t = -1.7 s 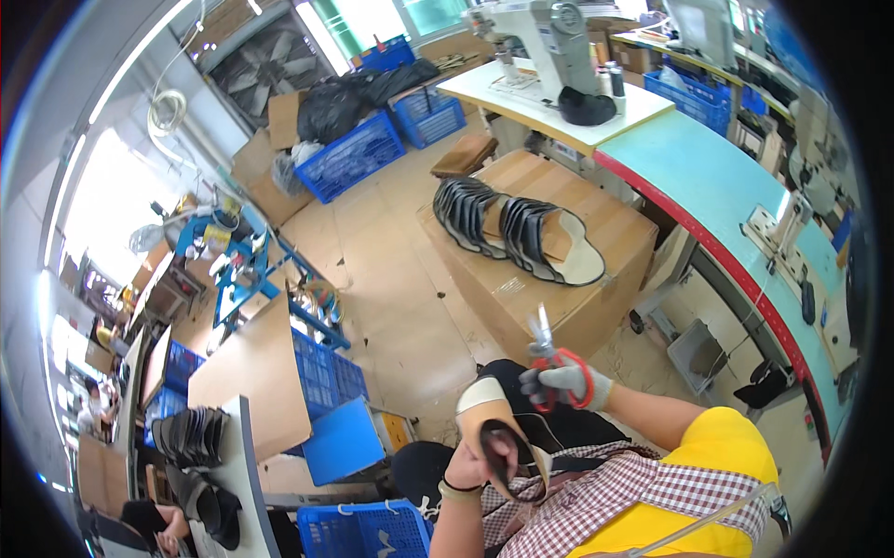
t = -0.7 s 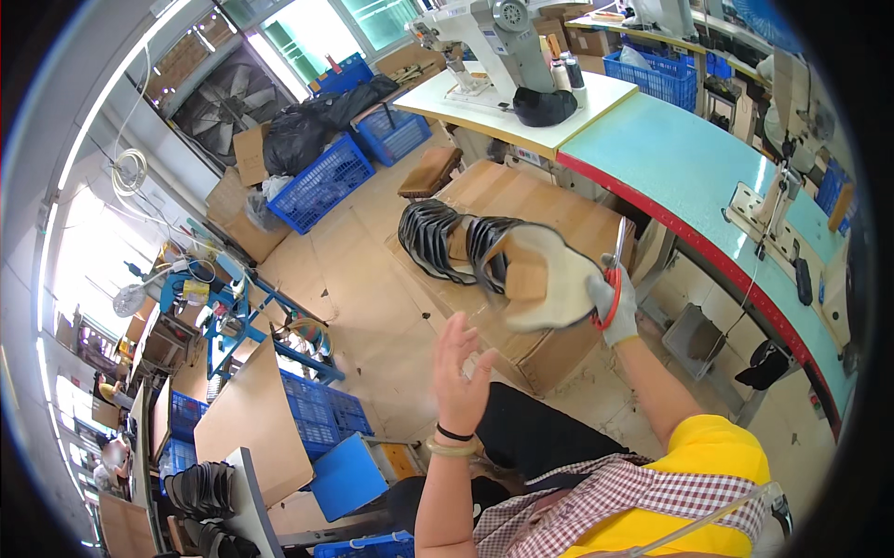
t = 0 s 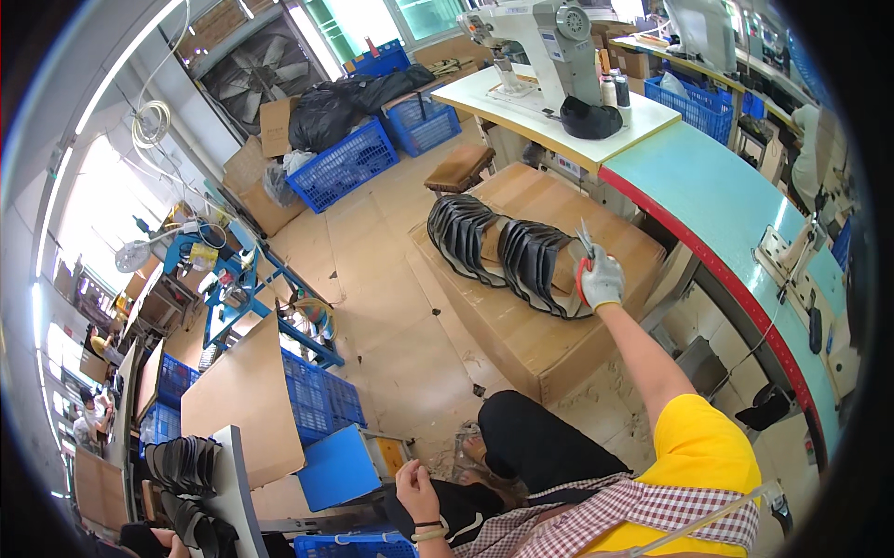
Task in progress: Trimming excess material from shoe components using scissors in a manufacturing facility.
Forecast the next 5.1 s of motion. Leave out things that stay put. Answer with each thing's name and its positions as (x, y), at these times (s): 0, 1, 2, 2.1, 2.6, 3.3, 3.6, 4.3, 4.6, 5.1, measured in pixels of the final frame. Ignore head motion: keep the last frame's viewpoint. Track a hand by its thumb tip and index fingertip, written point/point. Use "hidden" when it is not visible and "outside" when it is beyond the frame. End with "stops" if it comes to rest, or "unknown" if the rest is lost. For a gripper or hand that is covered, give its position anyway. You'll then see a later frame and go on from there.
red-handled scissors: (585, 262) (558, 264) (513, 259) (513, 261) (510, 247) (523, 268) (515, 274) (522, 283) (528, 285) (571, 246)
long stack of nested black shoe uppers: (503, 252) (498, 245) (466, 241) (467, 243) (473, 240) (471, 243) (477, 246) (466, 234) (475, 238) (523, 203)
left hand: (421, 469)/(418, 463) (518, 280)/(501, 270) (507, 308)/(505, 301) (509, 311)/(510, 304) (393, 441)/(395, 439) (442, 383)/(435, 375) (371, 431)/(368, 426) (400, 285)/(396, 285) (428, 231)/(426, 235) (513, 226)/(504, 220)
right hand: (584, 263)/(597, 250) (544, 270)/(571, 244) (505, 259)/(521, 240) (504, 259)/(520, 240) (499, 254)/(515, 228) (514, 268)/(528, 243) (508, 275)/(520, 248) (515, 285)/(528, 257) (518, 289)/(531, 259) (563, 249)/(571, 223)

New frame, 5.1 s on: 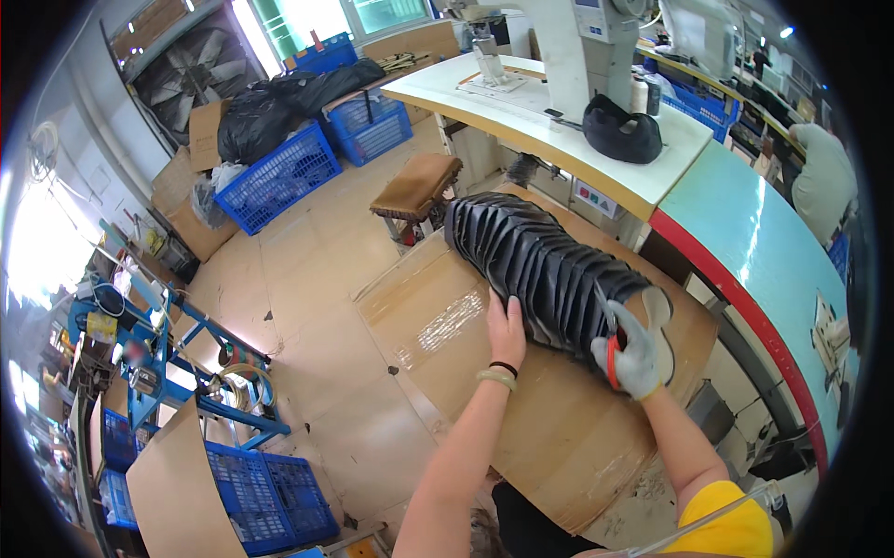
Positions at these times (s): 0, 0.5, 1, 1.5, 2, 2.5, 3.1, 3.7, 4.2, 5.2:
red-handled scissors: (613, 342) (629, 312) (575, 491) outside outside outside outside outside outside outside
long stack of nested black shoe uppers: (549, 279) (567, 267) (577, 366) stops
left hand: (514, 297)/(496, 282) (464, 447)/(470, 438) outside unknown
right hand: (599, 344)/(615, 305) (624, 308)/(640, 278) (557, 493)/(551, 467) outside outside outside outside outside outside outside

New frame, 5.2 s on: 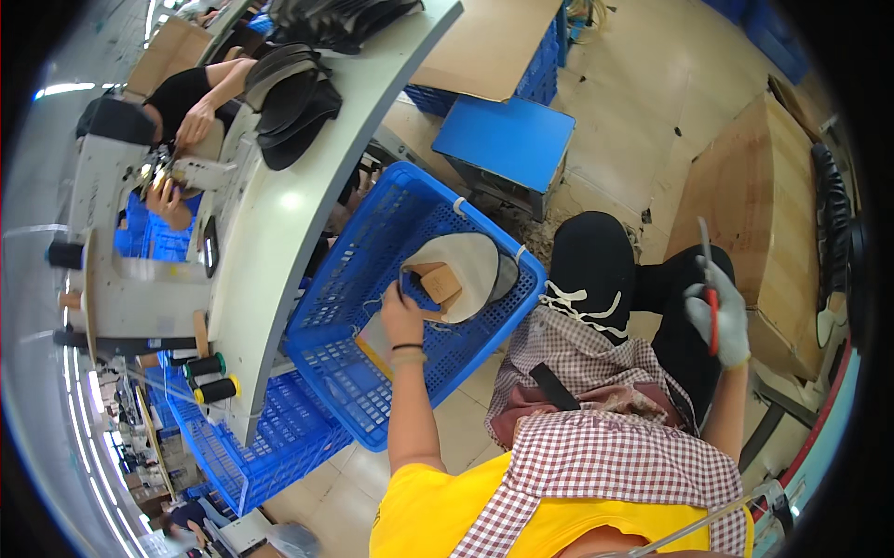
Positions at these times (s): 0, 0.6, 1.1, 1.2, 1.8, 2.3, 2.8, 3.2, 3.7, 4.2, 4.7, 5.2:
red-handled scissors: (711, 293) (699, 273) (750, 286) (747, 279) (739, 305) (711, 369) (701, 356) (687, 359) (687, 369) (699, 366) (700, 381) (706, 376)
cream-lined shoe upper: (451, 276) (624, 282) (688, 294) (695, 294) (671, 260) (687, 265) (687, 265) (687, 265) (674, 272) (679, 296) (691, 315) (680, 310)
left hand: (405, 293)/(396, 282) (567, 247)/(575, 235) (636, 296)/(630, 284) (646, 318)/(647, 296) (662, 303)/(651, 304) (676, 302)/(678, 298) (664, 315)/(666, 311) (662, 308)/(661, 304) (667, 337)/(669, 334) (648, 378)/(648, 372) (658, 362)/(658, 359) (677, 345)/(672, 343)
right hand: (694, 304)/(699, 265) (675, 279)/(690, 239) (738, 280)/(746, 263) (736, 279)/(748, 260) (729, 310)/(737, 283) (728, 382)/(697, 345) (720, 362)/(683, 336) (707, 363)/(679, 335) (707, 371)/(681, 347) (713, 364)/(694, 343) (711, 385)/(694, 362) (717, 378)/(699, 357)

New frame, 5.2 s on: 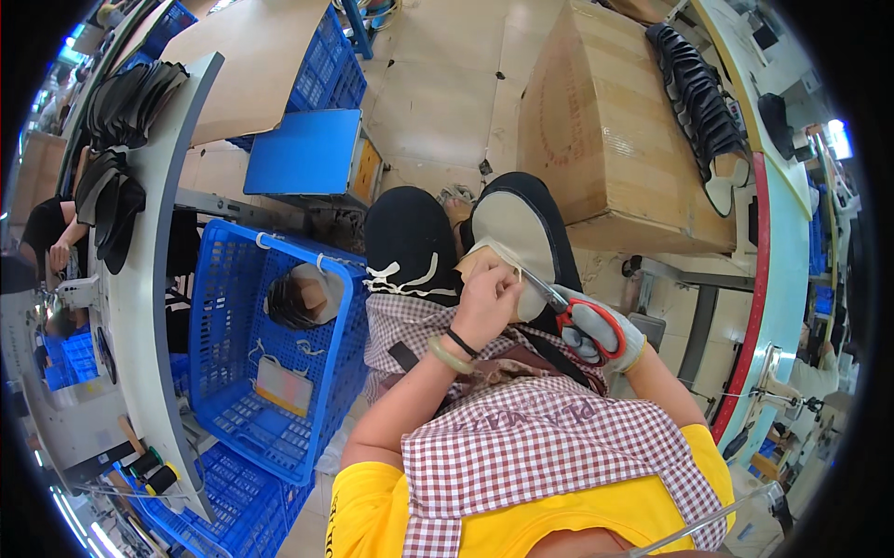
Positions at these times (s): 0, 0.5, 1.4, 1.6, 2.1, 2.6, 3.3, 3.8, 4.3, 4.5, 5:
red-handled scissors: (567, 310) (569, 303) (559, 290) (571, 294) (561, 297) (556, 284) (577, 292) (568, 283) (569, 276) (564, 273) (563, 260)
cream-lined shoe upper: (508, 254) (512, 256) (518, 250) (535, 250) (528, 258) (525, 252) (543, 241) (531, 238) (534, 238) (535, 238) (522, 236)
left hand: (519, 290)/(513, 290) (529, 294)/(523, 295) (540, 328)/(539, 325) (527, 318)/(525, 315) (525, 342)/(522, 337) (523, 337)/(515, 340) (524, 229)/(524, 222) (517, 232)/(517, 229) (519, 236)/(515, 235) (518, 237)/(514, 240) (513, 254)/(510, 253)
right hand: (577, 309)/(555, 292) (573, 300)/(555, 288) (566, 283)/(553, 286) (584, 289)/(564, 288) (573, 287)/(557, 305) (560, 279)/(553, 290) (593, 294)/(570, 297) (578, 286)/(561, 278) (580, 268)/(562, 282) (575, 269)/(557, 270) (567, 257)/(548, 244)

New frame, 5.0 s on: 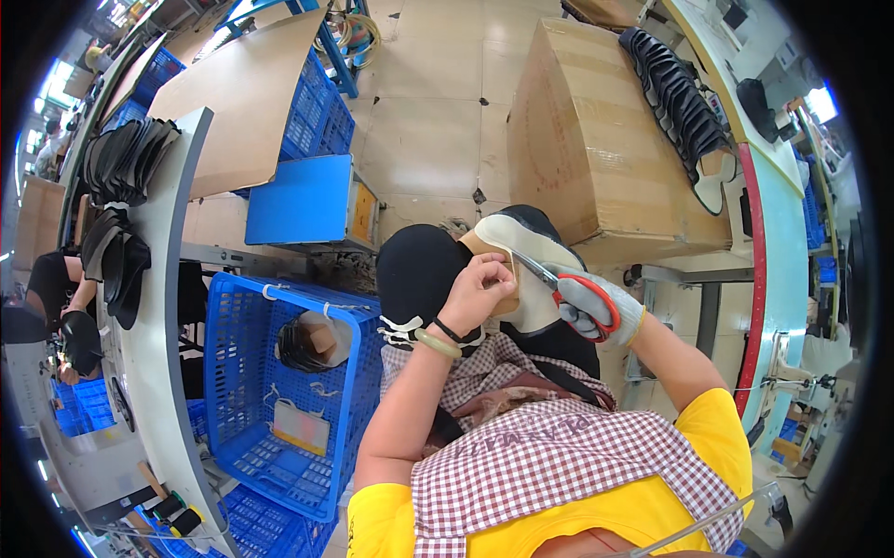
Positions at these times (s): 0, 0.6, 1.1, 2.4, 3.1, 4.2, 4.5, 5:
red-handled scissors: (562, 289) (528, 266) (525, 272) (543, 287) (605, 257) (666, 192) (693, 181) (691, 199)
cream-lined shoe upper: (520, 269) (507, 263) (507, 265) (506, 275) (518, 253) (596, 166) (667, 137) (650, 147)
left hand: (512, 288)/(510, 287) (510, 317)/(510, 314) (474, 246)/(460, 249) (417, 324)/(426, 328) (520, 277)/(523, 253) (494, 230)/(506, 252) (509, 270)/(482, 245) (301, 359)/(295, 361)
right hand: (565, 286)/(546, 274) (531, 252)/(516, 260) (523, 258)/(516, 270) (556, 277)/(531, 276) (597, 258)/(588, 233) (641, 183)/(666, 156) (691, 169)/(695, 178) (686, 189)/(694, 195)

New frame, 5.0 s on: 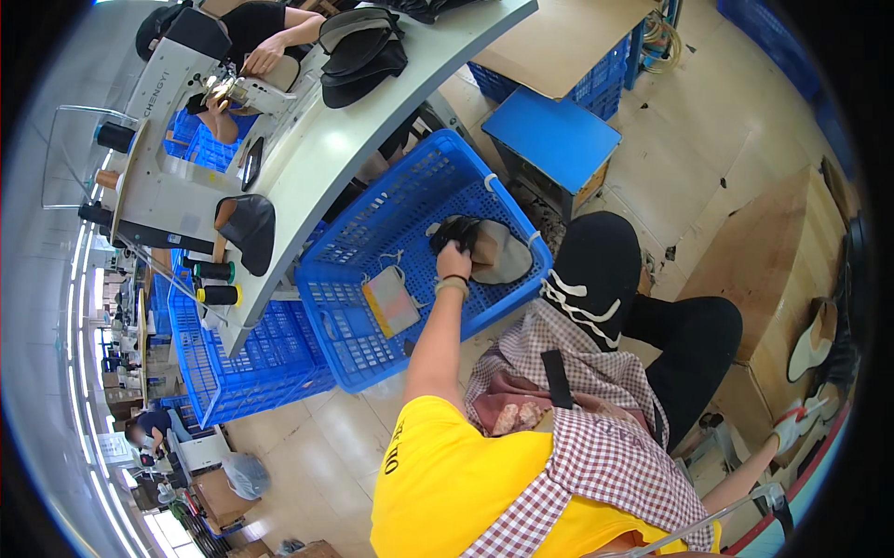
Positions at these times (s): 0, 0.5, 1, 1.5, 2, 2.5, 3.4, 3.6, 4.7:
red-handled scissors: (799, 413) (798, 408) (711, 255) (779, 326) (756, 314) (744, 368) (693, 408) (686, 407) (667, 416)
cream-lined shoe upper: (492, 251) (492, 248) (580, 232) (703, 311) (696, 331) (668, 313) (678, 313) (679, 314) (678, 325)
left hand: (468, 249)/(460, 246) (461, 249)/(455, 234) (502, 255)/(479, 219) (653, 257)/(669, 287) (656, 365)/(667, 351) (671, 329)/(660, 336) (674, 332)/(682, 325) (667, 337)/(673, 333) (651, 364)/(648, 363)
right hand: (804, 402)/(802, 413) (795, 392)/(803, 387) (687, 251)/(707, 212) (764, 312)/(782, 298) (747, 310)/(763, 305) (735, 362)/(752, 346) (704, 416)/(688, 382) (696, 412)/(680, 380) (688, 417)/(668, 392)

